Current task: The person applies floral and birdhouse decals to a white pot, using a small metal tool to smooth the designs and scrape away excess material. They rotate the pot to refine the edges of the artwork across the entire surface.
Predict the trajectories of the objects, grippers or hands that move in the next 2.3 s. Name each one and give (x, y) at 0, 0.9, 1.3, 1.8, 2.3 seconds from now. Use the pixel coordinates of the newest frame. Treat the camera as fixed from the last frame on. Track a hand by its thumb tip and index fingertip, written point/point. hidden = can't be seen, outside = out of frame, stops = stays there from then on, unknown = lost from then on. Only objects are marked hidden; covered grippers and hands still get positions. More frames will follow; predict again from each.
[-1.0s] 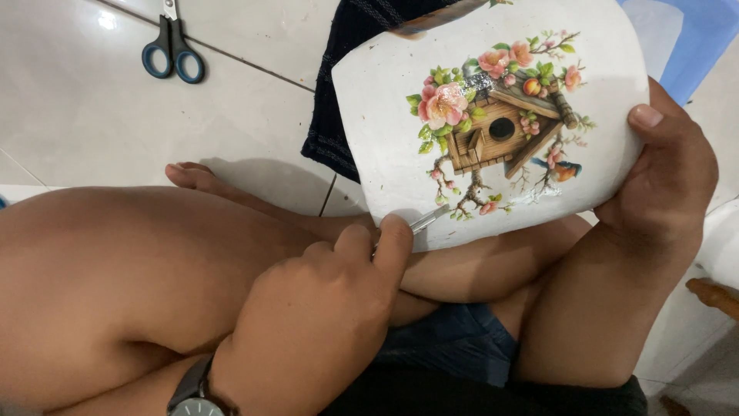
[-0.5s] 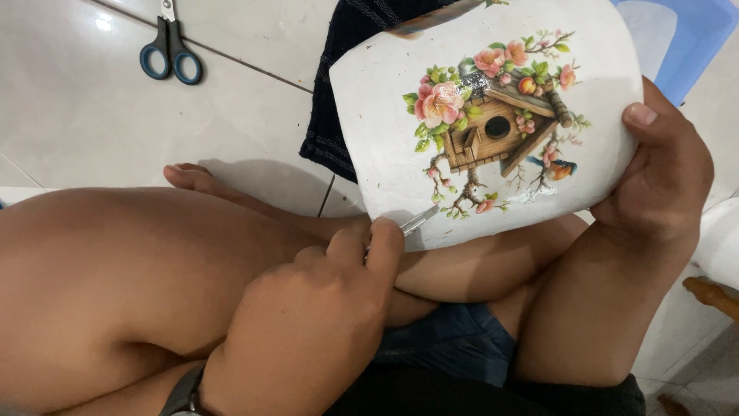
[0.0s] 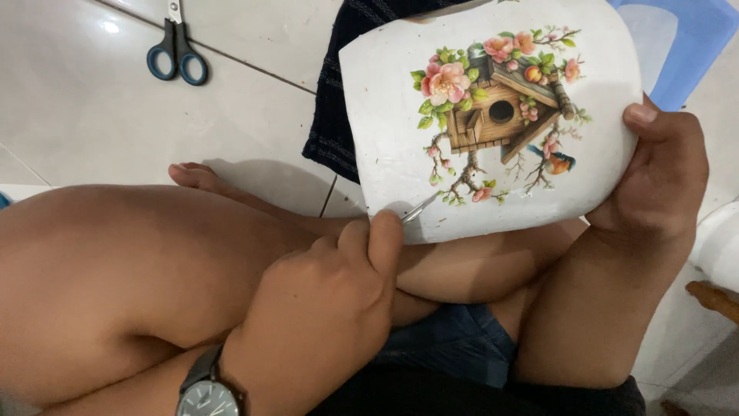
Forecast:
small metal craft knife: (413, 211) (422, 208) (423, 205) (417, 207) (415, 182)
left hand: (367, 260)/(378, 237) (375, 252)/(388, 229) (368, 248)/(379, 235) (360, 251)/(373, 233) (355, 218)/(382, 170)
right hand: (636, 113)/(578, 63) (636, 114)/(581, 61) (636, 113)/(579, 60) (639, 109)/(583, 64) (642, 115)/(586, 81)

